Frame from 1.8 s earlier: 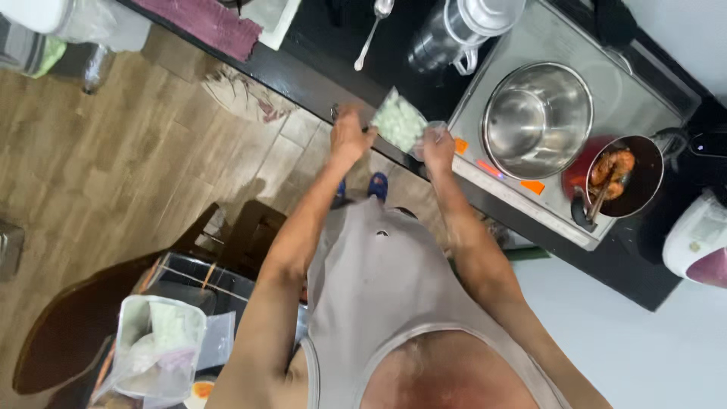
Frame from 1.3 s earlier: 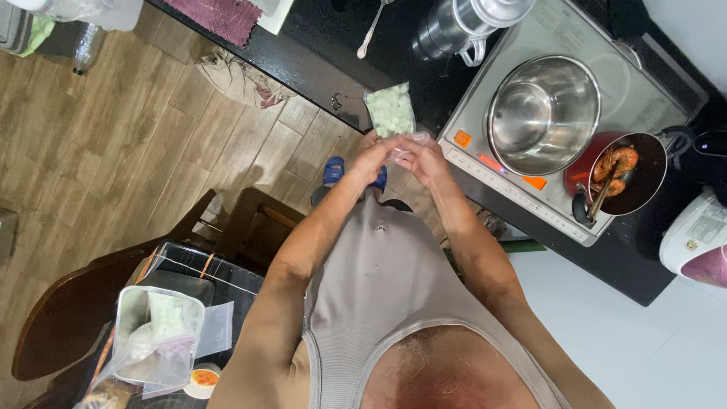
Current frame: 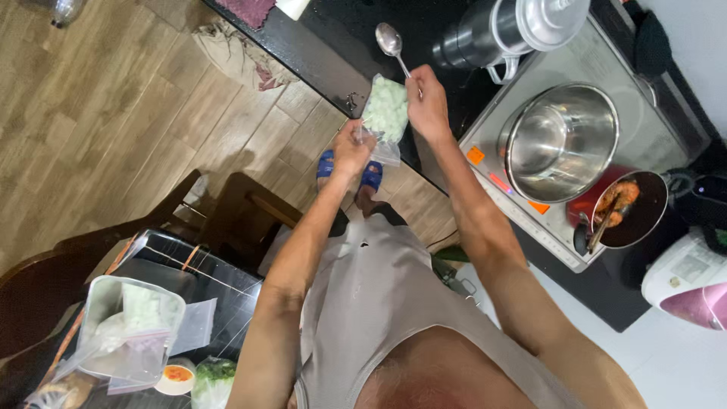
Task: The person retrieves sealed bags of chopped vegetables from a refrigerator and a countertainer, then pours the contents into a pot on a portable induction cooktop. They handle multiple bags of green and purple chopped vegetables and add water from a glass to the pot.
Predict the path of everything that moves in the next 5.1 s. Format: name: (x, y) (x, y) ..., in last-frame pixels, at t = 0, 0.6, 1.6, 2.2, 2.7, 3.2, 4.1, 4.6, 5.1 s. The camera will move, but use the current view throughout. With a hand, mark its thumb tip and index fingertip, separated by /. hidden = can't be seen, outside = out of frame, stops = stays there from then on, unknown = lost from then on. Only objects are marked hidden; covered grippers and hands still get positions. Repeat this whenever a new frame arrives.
metal spoon: (399, 57) (395, 108) (427, 77) (421, 93) (429, 68) (405, 109) (411, 106) (408, 101) (457, 87)
right hand: (410, 78)/(410, 81) (407, 122)/(408, 128) (434, 113)/(425, 123) (428, 106)/(423, 117) (435, 107)/(426, 118) (422, 119)/(418, 124) (425, 113)/(422, 120) (420, 116)/(418, 122) (447, 115)/(460, 108)

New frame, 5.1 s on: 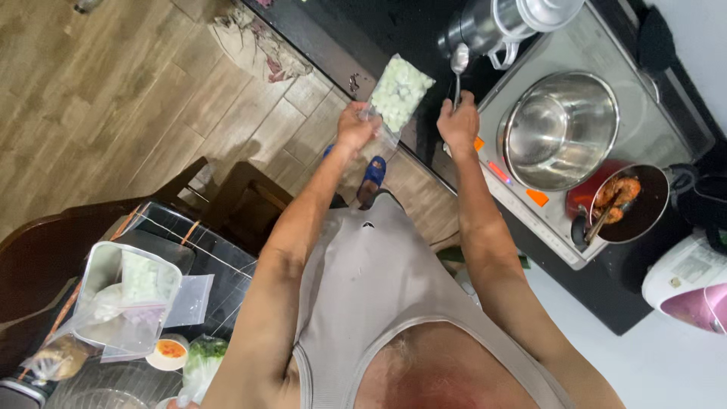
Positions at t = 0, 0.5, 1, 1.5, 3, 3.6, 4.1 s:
small clear bag of pale green cubes: (399, 95) (401, 93) (390, 66) stops
metal spoon: (458, 75) (459, 45) stops
large zip bag of pale green cubes: (148, 279) (148, 279) (148, 279) hidden (131, 293) (33, 389) (97, 279)
left hand: (379, 120)/(370, 107) (386, 112)/(386, 106) (364, 78)/(349, 53) (350, 110)/(334, 93) (161, 276)/(163, 284) (87, 330)/(91, 334) (146, 262)/(116, 244)
right hand: (448, 102)/(461, 96) (410, 102)/(421, 95) (416, 92)/(421, 83) (388, 115)/(389, 108) (295, 201)/(296, 196) (229, 221)/(226, 212) (199, 228)/(185, 201)

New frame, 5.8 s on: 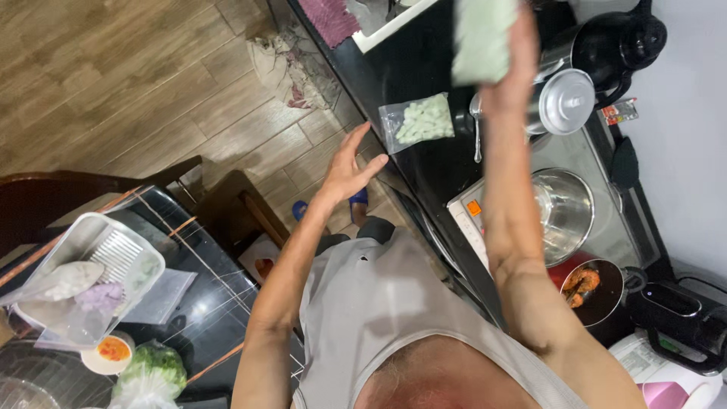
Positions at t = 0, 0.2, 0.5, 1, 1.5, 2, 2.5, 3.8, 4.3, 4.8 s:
large zip bag of pale green cubes: (483, 40) (581, 4) (451, 42) (453, 45) (377, 103) (357, 91) (363, 94) (559, 33) (446, 53) (453, 58)
left hand: (384, 159)/(367, 122) (392, 153)/(376, 120) (386, 149)/(371, 120) (379, 151)/(366, 124) (370, 98)/(374, 90) (370, 121)/(358, 94) (377, 123)/(366, 97) (396, 157)/(391, 118) (396, 154)/(388, 125) (399, 154)/(393, 127)
right hand: (524, 31)/(510, 8) outside (439, 73)/(451, 44) (443, 68)/(459, 40) (403, 112)/(388, 100) (385, 128)/(393, 95) (397, 120)/(400, 107) outside (427, 72)/(451, 35) (478, 45)/(452, 33)

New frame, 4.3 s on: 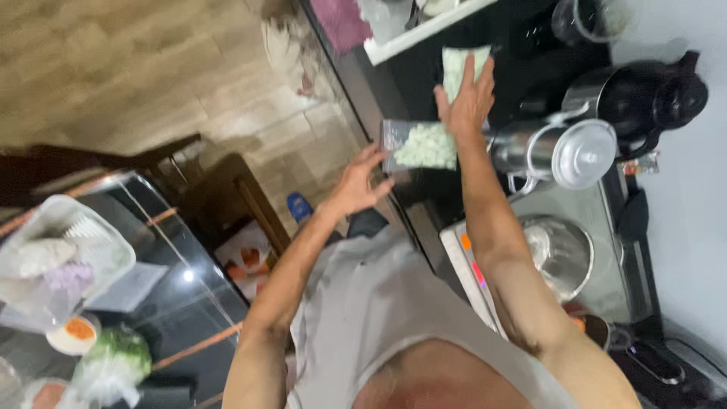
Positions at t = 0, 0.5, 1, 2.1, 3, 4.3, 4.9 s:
large zip bag of pale green cubes: (463, 74) (468, 85) (489, 30) (403, 125) (384, 129) (397, 136) (404, 138)
left hand: (390, 179)/(387, 146) (393, 179)/(392, 149) (383, 181)/(383, 154) (380, 117)/(374, 102) (373, 154)/(359, 117) (371, 142)/(372, 125) (376, 154)/(377, 132)
right hand: (439, 91)/(472, 55) (497, 76)/(472, 56) (472, 54)/(499, 13) (468, 101)/(397, 102) (393, 136)/(400, 114) (417, 143)/(417, 122) (428, 144)/(425, 124)

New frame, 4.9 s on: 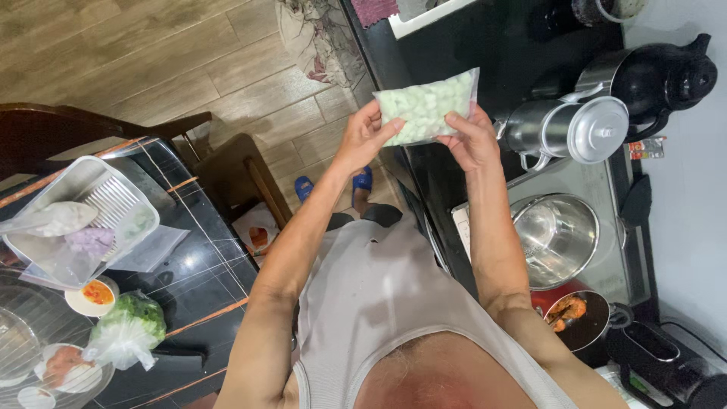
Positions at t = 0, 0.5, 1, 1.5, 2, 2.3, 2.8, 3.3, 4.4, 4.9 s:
large zip bag of pale green cubes: (427, 108) (437, 98) (488, 69) (480, 83) stops
zip bag of purple cubes: (82, 248) (82, 248) (82, 248) (82, 248) (82, 248) (82, 248) (82, 248) (39, 277) (101, 230) (145, 199)
left hand: (400, 122)/(401, 102) (405, 122)/(393, 99) (306, 148)/(290, 134) (192, 187)/(171, 180) (134, 226)/(105, 226) (144, 229)/(132, 227) (138, 228)/(119, 219) (71, 253)/(16, 261) (66, 257)/(66, 233) (119, 216)/(132, 194)
right hand: (450, 114)/(447, 95) (460, 101)/(460, 88) (511, 68)/(545, 53) (352, 120)/(352, 103) (314, 159)/(316, 148) (297, 169)/(298, 158) (284, 176)/(287, 165) (281, 180)/(282, 170) (145, 193)/(141, 194) (179, 192)/(168, 176)

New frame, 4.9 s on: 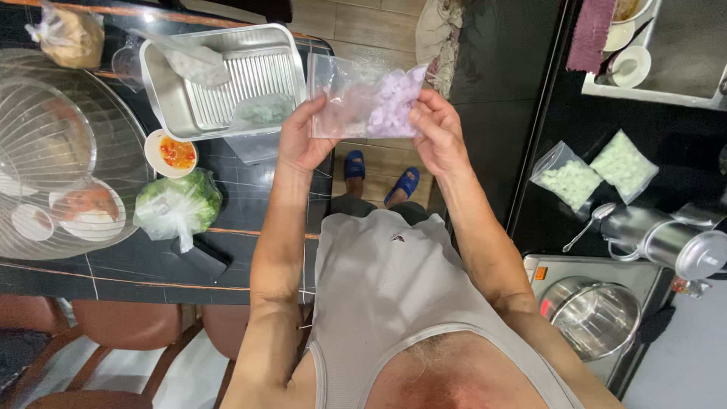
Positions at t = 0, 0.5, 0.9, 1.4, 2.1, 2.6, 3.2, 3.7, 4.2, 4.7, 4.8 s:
zip bag of purple cubes: (368, 100) (378, 105) (380, 108) (389, 110) (415, 132) (447, 149) (422, 132) (376, 93) (386, 4) (243, 99) (243, 110)
left hand: (319, 100)/(340, 87) (348, 116)/(361, 91) (383, 128)/(379, 101) (385, 125)/(389, 101) (423, 141)/(422, 131) (454, 144)/(451, 145) (407, 132)/(411, 127) (365, 100)/(369, 90) (371, 11)/(372, 8) (236, 99)/(235, 95) (224, 110)/(222, 105)
right hand: (410, 113)/(407, 93) (415, 125)/(416, 106) (418, 128)/(412, 110) (422, 127)/(420, 110) (441, 144)/(448, 125) (483, 156)/(478, 147) (450, 129)/(442, 117) (404, 80)/(389, 72) outside outside outside

